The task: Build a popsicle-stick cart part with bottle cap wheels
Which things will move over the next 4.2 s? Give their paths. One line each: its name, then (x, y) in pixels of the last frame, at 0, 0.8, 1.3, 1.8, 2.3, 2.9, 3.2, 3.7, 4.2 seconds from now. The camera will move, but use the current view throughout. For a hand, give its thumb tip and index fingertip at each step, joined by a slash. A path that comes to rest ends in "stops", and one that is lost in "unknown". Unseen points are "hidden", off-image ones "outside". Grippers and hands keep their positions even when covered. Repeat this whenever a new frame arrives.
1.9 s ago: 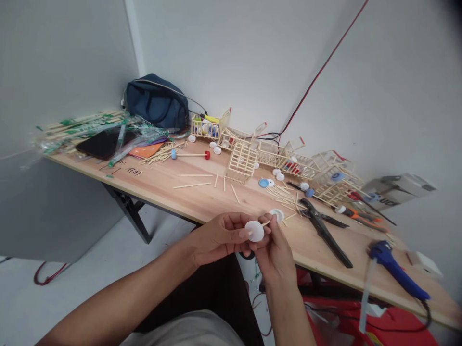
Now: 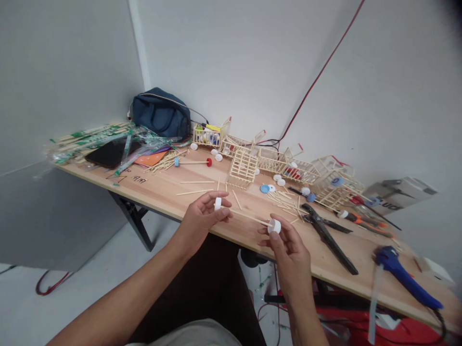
stick axle with two white bottle cap wheels: (245, 215) (247, 216) (248, 255) (247, 259) (252, 254) (190, 177) (192, 172) (192, 170) (195, 166)
left hand: (230, 209)/(227, 195) (228, 206)/(222, 200) (238, 223)/(242, 216) (238, 226)/(244, 218) (241, 223)/(241, 211) (176, 167)/(174, 166) (179, 169)/(175, 169) (173, 175)/(172, 160) (178, 168)/(186, 161)
right hand: (270, 231)/(272, 217) (269, 230)/(267, 223) (241, 227)/(236, 232) (243, 232)/(239, 249) (236, 226)/(235, 244) (235, 183)/(227, 184) (218, 184)/(214, 176) (213, 183)/(211, 170) (211, 175)/(210, 159)

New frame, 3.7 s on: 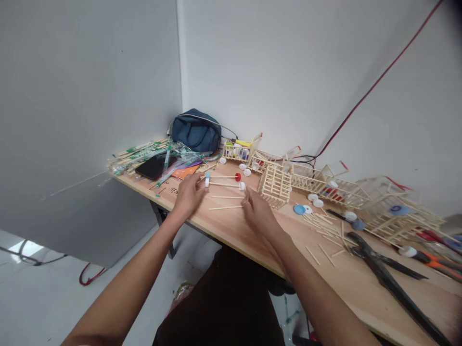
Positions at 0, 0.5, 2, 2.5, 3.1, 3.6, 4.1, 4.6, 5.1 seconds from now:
stick axle with two white bottle cap wheels: (224, 185) (227, 181) (229, 177) stops
thin wooden stick: (227, 197) (227, 197) (227, 197) (227, 197) (226, 204) (244, 194) (284, 188) (282, 184) (278, 189)
thin wooden stick: (225, 208) (225, 208) (225, 208) (225, 208) (227, 205) (247, 197) (287, 193) stops
left hand: (207, 189)/(205, 174) (211, 182)/(218, 175) (210, 165)/(214, 164) (224, 174)/(227, 174) (218, 203)/(220, 205) (250, 199)/(245, 200) (297, 194)/(286, 190) (276, 182)/(286, 184) (272, 186)/(282, 186)
right hand: (245, 199)/(242, 185) (242, 190)/(241, 174) (243, 196)/(242, 176) unknown

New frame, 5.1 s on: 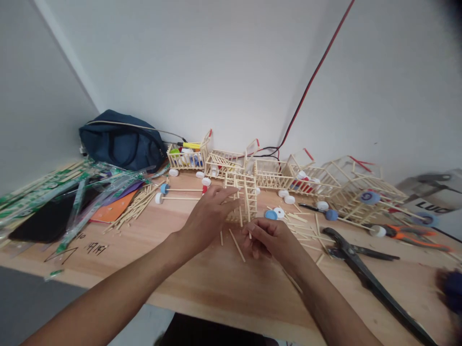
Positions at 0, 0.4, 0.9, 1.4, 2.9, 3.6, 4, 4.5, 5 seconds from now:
thin wooden stick: (240, 208) (237, 207) (237, 211) (238, 221) (185, 246) (191, 250) stops
thin wooden stick: (248, 211) (253, 207) stops
left hand: (231, 208)/(243, 203) (228, 207)/(243, 203) (232, 213)/(245, 209) (241, 222)/(244, 222) (195, 230)/(198, 231) (224, 200)/(233, 192) (227, 198)/(238, 191) (239, 192)/(256, 188) (249, 208)/(256, 197)
right hand: (246, 224)/(246, 237) (249, 217)/(250, 234) (250, 216)/(249, 233) (259, 217)/(259, 233) (250, 218)/(249, 235) (249, 217)/(248, 235) (251, 216)/(249, 236) stops

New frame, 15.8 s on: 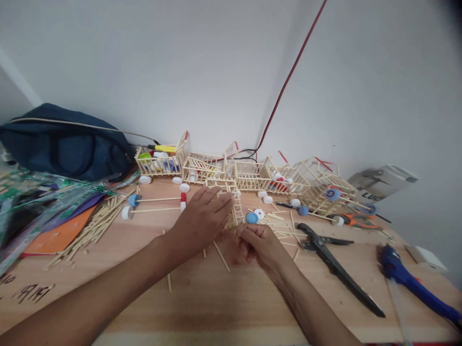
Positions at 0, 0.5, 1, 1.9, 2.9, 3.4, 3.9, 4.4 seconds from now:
left hand: (229, 214)/(235, 205) (227, 215)/(234, 206) (228, 214)/(234, 205) (229, 213)/(236, 205) (228, 214)/(235, 204) (227, 213)/(236, 208) (226, 267)/(236, 256) (200, 323)/(217, 327)
right hand: (236, 226)/(237, 242) (240, 222)/(231, 236) (239, 225)/(235, 239) (241, 223)/(236, 238) (239, 225)/(236, 239) (239, 226)/(234, 240) (234, 267)/(236, 287) (231, 313)/(232, 330)

